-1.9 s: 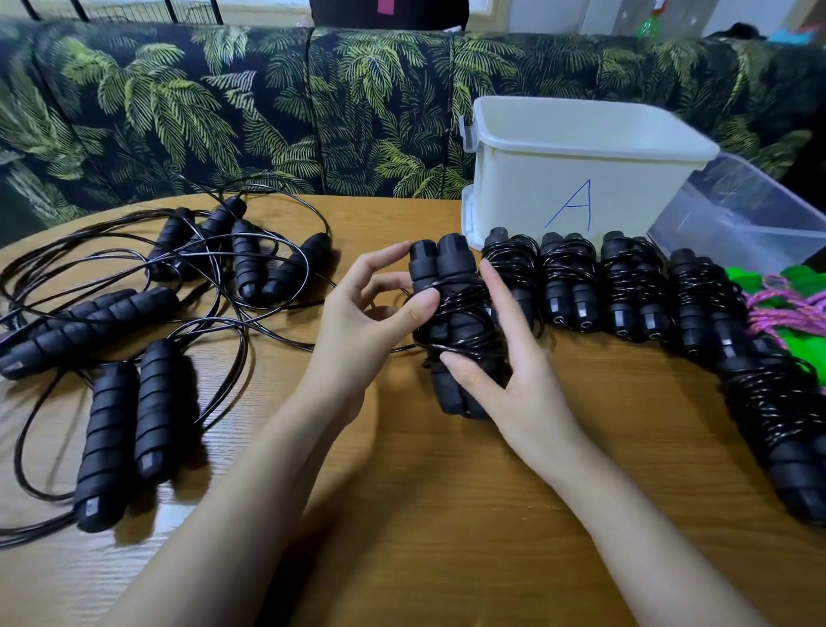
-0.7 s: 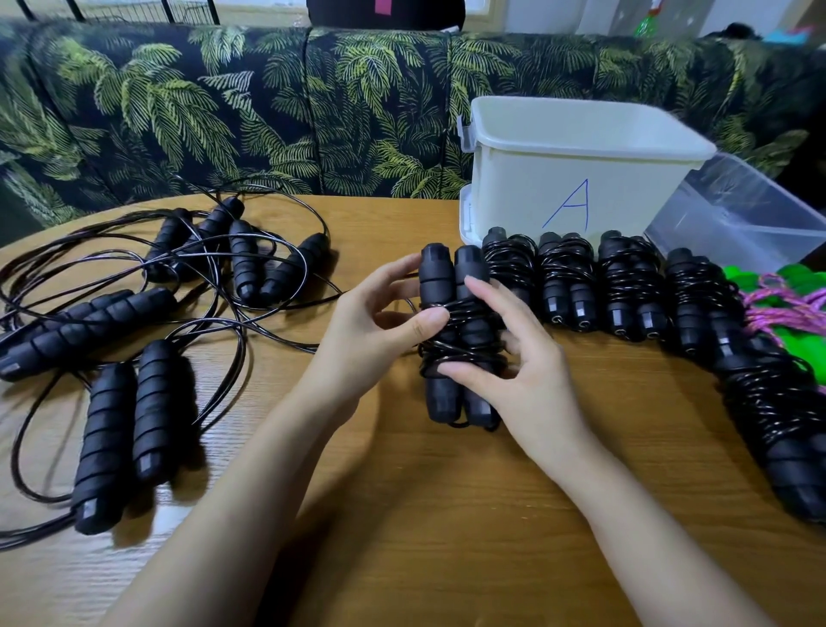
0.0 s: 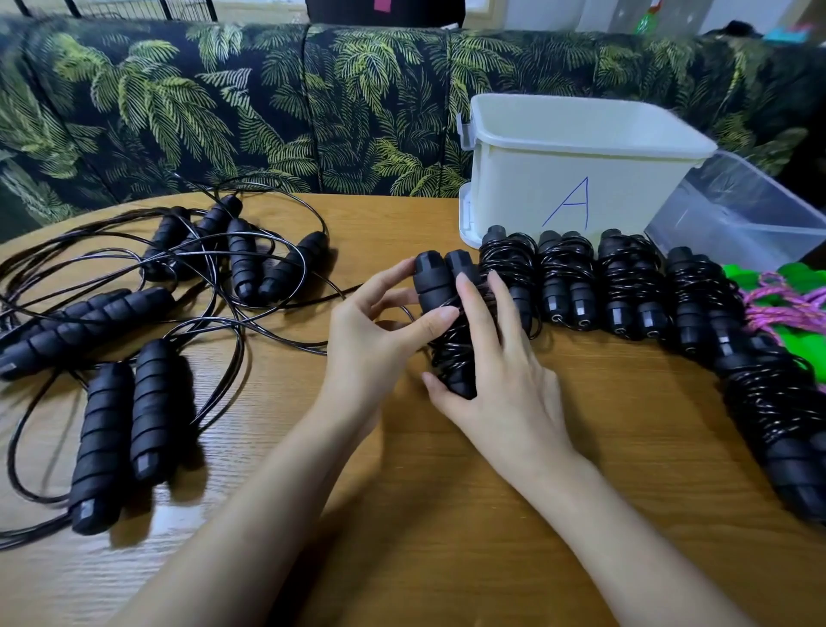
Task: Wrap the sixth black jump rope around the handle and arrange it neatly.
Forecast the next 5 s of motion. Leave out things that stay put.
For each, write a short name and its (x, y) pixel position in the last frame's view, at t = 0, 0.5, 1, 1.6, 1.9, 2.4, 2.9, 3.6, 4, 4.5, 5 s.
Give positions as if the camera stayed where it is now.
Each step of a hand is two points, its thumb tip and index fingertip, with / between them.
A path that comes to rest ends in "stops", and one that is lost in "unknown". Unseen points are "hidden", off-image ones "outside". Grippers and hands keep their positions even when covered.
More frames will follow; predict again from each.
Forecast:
black jump rope: (454, 330) (462, 325) (457, 323) (465, 320) (457, 324) (467, 325) (460, 332) (453, 332) (480, 326) (494, 328) (478, 334)
left hand: (456, 313)/(421, 256) (451, 317)/(424, 252) (442, 304)/(423, 245) (453, 307)/(420, 243) (440, 303)/(417, 253) (456, 314)/(421, 252) (446, 307)/(425, 255) (435, 302)/(414, 264) (466, 326)/(436, 267) (481, 350)/(445, 283) (439, 308)/(447, 273)
right hand: (418, 377)/(460, 273) (429, 368)/(471, 292) (434, 350)/(456, 272) (441, 363)/(473, 273) (435, 363)/(465, 274) (439, 365)/(463, 274) (441, 358)/(473, 265) (417, 375)/(463, 263) (466, 383)/(476, 282) (473, 375)/(498, 266) (446, 381)/(477, 277)

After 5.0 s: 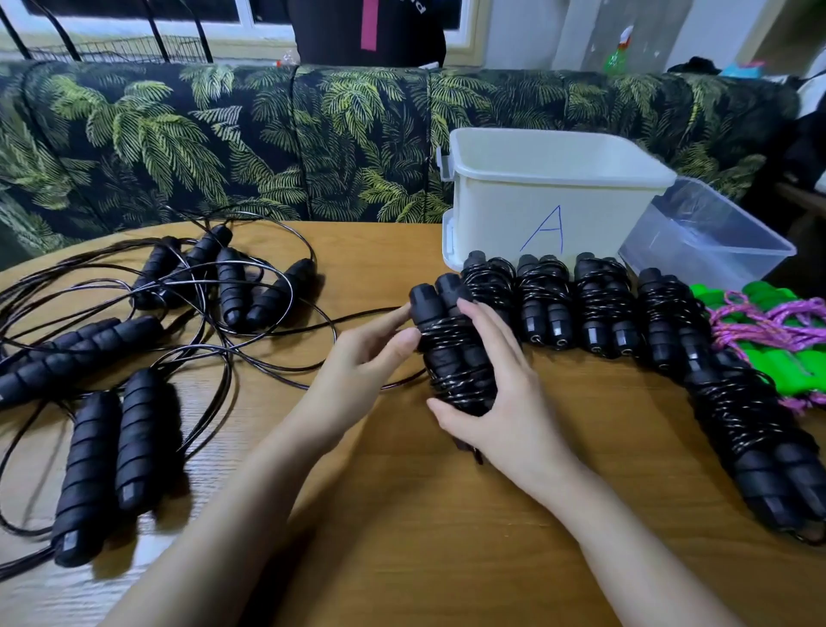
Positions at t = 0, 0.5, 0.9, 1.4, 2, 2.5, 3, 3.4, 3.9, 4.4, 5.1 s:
black jump rope: (457, 357) (435, 366) (452, 358) (443, 378) (440, 376) (426, 364) (443, 363) (440, 372) (420, 404) (431, 392) (452, 379)
left hand: (418, 333)/(427, 299) (410, 337)/(404, 315) (427, 355)/(429, 313) (423, 342)/(420, 302) (413, 356)/(419, 317) (417, 351)/(407, 321) (407, 338)/(409, 330) (399, 343)/(399, 343) (377, 339)/(386, 354) (384, 328)/(446, 325) (403, 342)/(413, 345)
right hand: (428, 402)/(454, 303) (411, 405)/(444, 302) (430, 389)/(458, 301) (413, 406)/(433, 308) (423, 391)/(436, 304) (428, 378)/(428, 316) (436, 397)/(450, 308) (432, 415)/(435, 318) (411, 448)/(415, 328) (415, 425)/(429, 312) (433, 410)/(450, 310)

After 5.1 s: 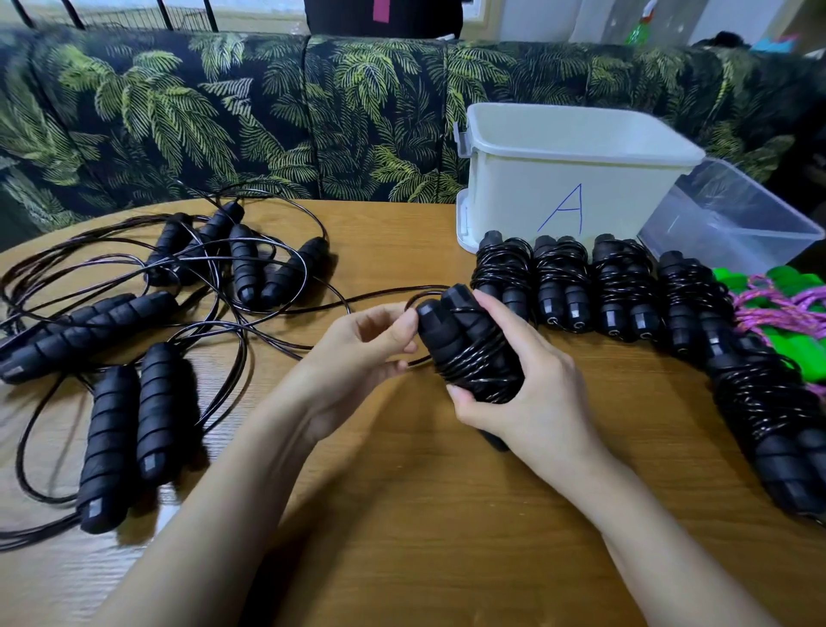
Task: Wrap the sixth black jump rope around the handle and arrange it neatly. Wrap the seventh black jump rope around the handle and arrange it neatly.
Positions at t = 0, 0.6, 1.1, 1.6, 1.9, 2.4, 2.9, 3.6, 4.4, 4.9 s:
black jump rope: (474, 357) (459, 357) (458, 356) (469, 367) (451, 369) (575, 353) (624, 355) (666, 368) stops
left hand: (423, 320)/(431, 324) (425, 320)/(431, 298) (412, 327)/(420, 301) (434, 336)/(433, 307) (438, 365)/(437, 310) (430, 364)/(406, 315) (490, 385)/(476, 348) (300, 318)/(288, 278) (270, 253)/(289, 246) (244, 270)/(220, 262)
right hand: (453, 388)/(471, 289) (441, 402)/(456, 306) (445, 409)/(461, 299) (520, 331)/(501, 275) (449, 405)/(456, 320) (596, 393)/(627, 321) (628, 418)/(656, 365) (390, 308)/(395, 247) (317, 349)/(292, 336) (341, 272)/(305, 251)

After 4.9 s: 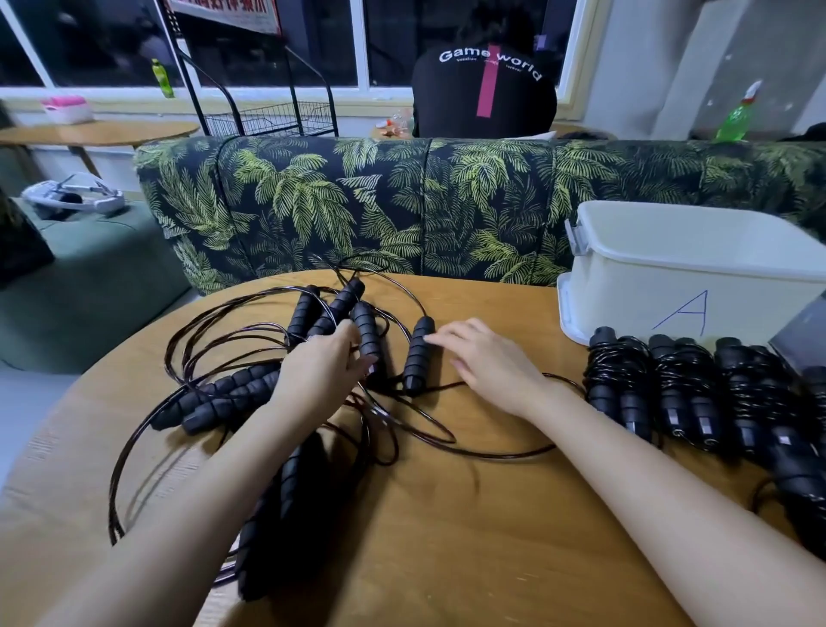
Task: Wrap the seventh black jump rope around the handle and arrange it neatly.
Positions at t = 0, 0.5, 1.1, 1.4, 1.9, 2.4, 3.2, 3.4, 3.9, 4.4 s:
black jump rope: (392, 352) (427, 322) (425, 549) (470, 587) (487, 552) (498, 534) (510, 505) (512, 512) (513, 511) (503, 495)
left hand: (374, 350)/(353, 340) (402, 315)/(388, 300) (409, 516)/(424, 503) outside/(446, 500) (459, 581)/(478, 503) (463, 554)/(478, 481) (481, 516)/(496, 477) (484, 519)/(499, 476) (510, 558)/(497, 467) (491, 525)/(482, 444)
right hand: (456, 357)/(425, 334) (472, 329)/(438, 311) (468, 588)/(461, 533) (534, 546)/(509, 474) (566, 552)/(564, 515) (643, 542)/(656, 541) (546, 624)/outside outside outside (644, 559)/(648, 556)

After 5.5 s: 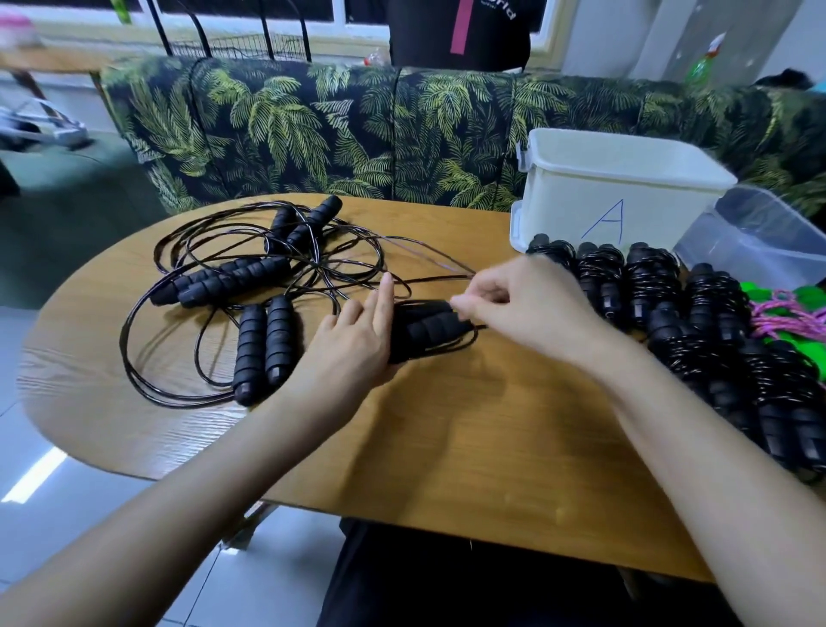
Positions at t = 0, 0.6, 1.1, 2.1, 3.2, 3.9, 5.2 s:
black jump rope: (416, 328) (435, 313) (433, 315) (425, 354) (446, 305) (405, 306) (433, 301)
left hand: (397, 369)/(377, 277) (435, 357)/(435, 296) (442, 348)/(429, 283) (434, 368)/(433, 284) (482, 353)/(445, 263) (421, 337)/(399, 278) (462, 341)/(427, 273)
right hand: (449, 297)/(464, 314) (453, 363)/(447, 374) (463, 374)/(482, 385) (486, 269)/(494, 277) (440, 386)/(450, 380) (540, 336)/(544, 346) (455, 357)/(458, 379)

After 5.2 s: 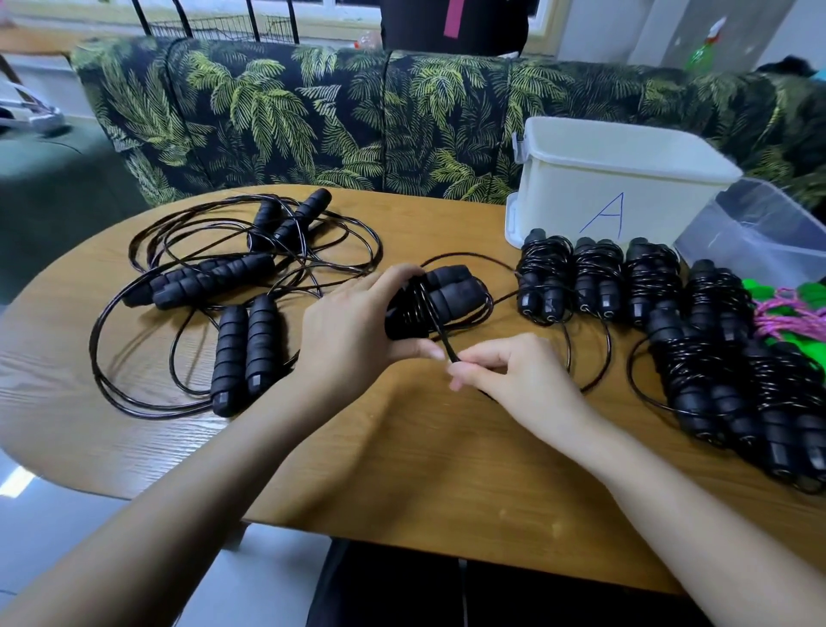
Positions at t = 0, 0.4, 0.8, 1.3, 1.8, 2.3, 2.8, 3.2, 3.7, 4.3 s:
black jump rope: (423, 304) (428, 308) (426, 313) (407, 303) (424, 301) (420, 273) (460, 198) (453, 263) (456, 310) (493, 281)
left hand: (455, 348)/(418, 273) (455, 342)/(430, 284) (457, 336)/(430, 299) (431, 348)/(398, 275) (464, 324)/(422, 275) (452, 290)/(413, 248) (490, 226)/(458, 160) (483, 285)/(453, 240) (491, 336)/(465, 276) (492, 303)/(459, 244)
right hand: (448, 363)/(451, 387) (442, 338)/(465, 328) (456, 325)/(489, 300) (509, 329)/(487, 352) (435, 384)/(447, 381) (442, 376)/(442, 344) (487, 320)/(479, 337) (500, 323)/(509, 303) (485, 330)/(458, 285) (493, 302)/(511, 249)

